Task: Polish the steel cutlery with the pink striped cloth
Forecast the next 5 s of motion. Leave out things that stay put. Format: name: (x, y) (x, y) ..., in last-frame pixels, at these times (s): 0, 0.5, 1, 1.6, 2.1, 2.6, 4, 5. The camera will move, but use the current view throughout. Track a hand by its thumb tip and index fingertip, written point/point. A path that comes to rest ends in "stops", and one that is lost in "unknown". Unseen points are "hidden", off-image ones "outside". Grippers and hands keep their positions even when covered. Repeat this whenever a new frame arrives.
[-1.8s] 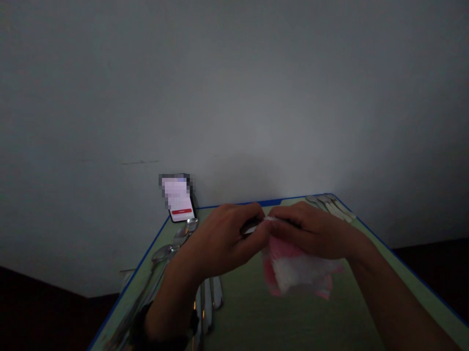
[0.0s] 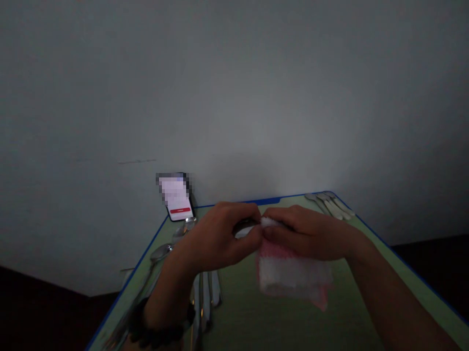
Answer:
pink and white striped cloth: (292, 265) (297, 264) (303, 259) (301, 259) (301, 261) (300, 262) (305, 259) (304, 259)
left hand: (258, 231)/(257, 237) (258, 232)/(256, 238) (238, 223)/(243, 228) (243, 224)/(244, 228) (242, 229)/(248, 231) (248, 229)/(249, 232) (236, 225)/(241, 230) (236, 225)/(239, 233)
right hand: (265, 235)/(267, 239) (266, 234)/(275, 244) (274, 230)/(283, 239) (274, 231)/(283, 239) (272, 233)/(279, 240) (272, 233)/(278, 240) (276, 231)/(285, 238) (276, 231)/(283, 239)

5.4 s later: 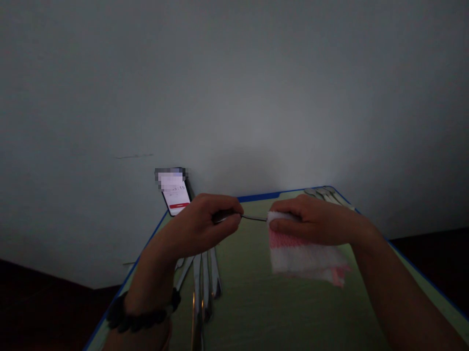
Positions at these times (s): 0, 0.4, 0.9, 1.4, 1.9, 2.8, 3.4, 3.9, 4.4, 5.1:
steel spoon: (260, 219) (260, 220) (258, 220) (260, 218) (254, 221) (256, 214) (265, 198) (266, 211) (264, 214) (264, 218)
pink and white striped cloth: (303, 252) (303, 252) (299, 253) (302, 249) (301, 251) (300, 240) (310, 230) (317, 236) (314, 239) (313, 239)
left hand: (236, 218)/(238, 228) (241, 219)/(239, 229) (261, 226)/(258, 231) (247, 218)/(237, 234) (238, 209)/(225, 237) (236, 207)/(226, 228) (222, 201)/(220, 194) (223, 223)/(221, 225) (238, 219)/(228, 227) (238, 224)/(229, 233)
right hand: (275, 225)/(280, 232) (273, 228)/(277, 233) (268, 228)/(272, 234) (274, 225)/(284, 233) (271, 225)/(284, 234) (273, 219)/(284, 227) (288, 204)/(301, 216) (290, 208)/(305, 219) (287, 213)/(300, 223) (285, 214)/(299, 224)

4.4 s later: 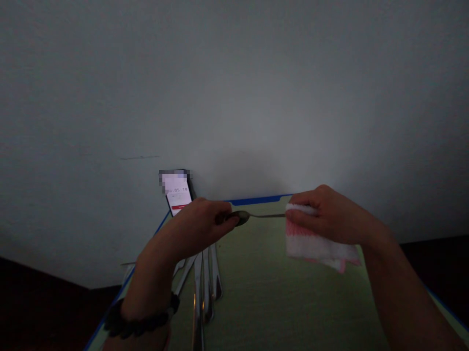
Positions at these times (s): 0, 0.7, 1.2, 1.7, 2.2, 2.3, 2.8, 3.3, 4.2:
steel spoon: (267, 215) (266, 219) (267, 220) (267, 227) (266, 226) (265, 225) (267, 228) (266, 228) (259, 226)
pink and white striped cloth: (317, 242) (316, 242) (317, 242) (315, 255) (312, 255) (308, 253) (314, 256) (312, 256) (302, 261)
left hand: (241, 220)/(230, 228) (240, 225)/(231, 234) (246, 225)/(231, 233) (252, 227)/(239, 235) (254, 225)/(247, 236) (254, 224)/(252, 233) (258, 229)/(250, 235) (259, 230)/(250, 237) (264, 230)/(261, 234)
right hand: (290, 215)/(303, 226) (288, 216)/(302, 227) (289, 214)/(299, 226) (280, 224)/(293, 237) (276, 225)/(288, 237) (276, 226)/(287, 237) (276, 229)/(290, 240) (276, 229)/(289, 240) (267, 232)/(279, 241)

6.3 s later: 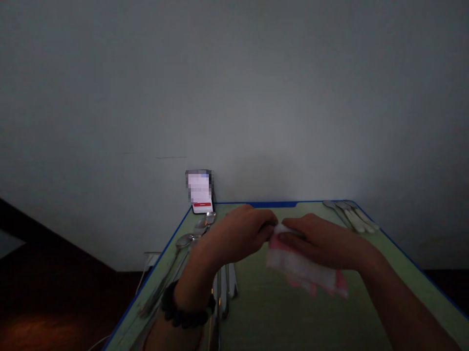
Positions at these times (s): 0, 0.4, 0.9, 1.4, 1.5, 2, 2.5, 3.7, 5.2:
steel spoon: (273, 215) (274, 211) (253, 190) (255, 201) (261, 193) (266, 200) (271, 208) (313, 203) (268, 221)
pink and white striped cloth: (304, 263) (322, 247) (294, 251) (303, 181) (312, 181) (287, 199) (304, 199) (312, 190) (297, 250)
left hand: (272, 227)/(277, 231) (244, 200)/(247, 201) (268, 197)/(272, 196) (262, 199)/(260, 215) (262, 199)/(261, 213) (279, 216)/(276, 231) (260, 216)/(257, 227) (308, 239)/(313, 231) (270, 202)/(265, 204)
right hand: (285, 236)/(290, 243) (301, 222)/(308, 232) (286, 223)/(289, 236) (331, 171)/(308, 170) (333, 171)/(308, 168) (292, 197)/(285, 204) (305, 187)/(307, 202) (325, 177)/(318, 187) (290, 247)/(287, 250)

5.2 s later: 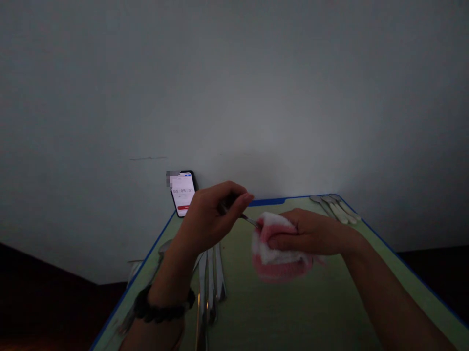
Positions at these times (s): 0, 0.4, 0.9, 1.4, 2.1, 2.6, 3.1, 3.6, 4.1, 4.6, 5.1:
steel spoon: (250, 220) (256, 219) (262, 224) (260, 225) (260, 233) (261, 233) (259, 232) (259, 227) (260, 222) (261, 224) (263, 225)
pink and white striped cloth: (280, 249) (294, 239) (303, 241) (296, 248) (295, 256) (297, 258) (288, 250) (297, 254) (296, 248) (298, 254) (295, 248)
left hand: (251, 200)/(246, 202) (234, 194)/(233, 199) (247, 229)/(244, 219) (245, 224)/(245, 216) (246, 232)/(247, 221) (251, 234)/(249, 222) (254, 232)/(252, 229) (252, 226)/(248, 223) (251, 222)/(249, 218) (254, 223)/(252, 220) (258, 225)/(256, 223)
right hand: (273, 245)/(270, 248) (289, 238)/(283, 238) (294, 236)/(293, 237) (286, 240)/(282, 244) (281, 246)/(277, 248) (281, 246)/(290, 254) (277, 243)/(276, 240) (280, 241)/(282, 251) (279, 246)/(283, 234) (279, 223)/(282, 236) (277, 233)/(274, 229)

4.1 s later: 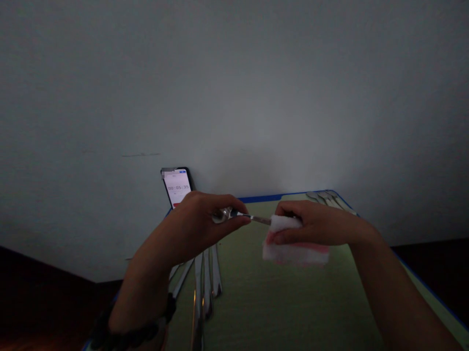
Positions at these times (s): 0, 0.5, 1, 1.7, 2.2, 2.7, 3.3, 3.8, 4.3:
steel spoon: (257, 218) (258, 220) (260, 221) (264, 221) (269, 225) (264, 235) (262, 231) (270, 236) (262, 215)
pink and white striped cloth: (293, 245) (296, 250) (293, 244) (307, 255) (317, 257) (319, 266) (324, 255) (307, 259) (300, 243)
left hand: (248, 218)/(245, 214) (251, 219)/(248, 217) (255, 221)/(253, 219) (254, 225)/(256, 217) (243, 236)/(245, 214) (252, 228)/(242, 238) (241, 246)/(237, 231) (263, 249)/(259, 240) (245, 210)/(251, 218)
right hand: (276, 242)/(280, 230) (277, 219)/(279, 233) (274, 229)/(271, 225) (274, 224)/(284, 236) (281, 227)/(291, 239) (276, 234)/(290, 247) (289, 238)/(293, 240) (276, 238)/(283, 241) (285, 231)/(285, 231)

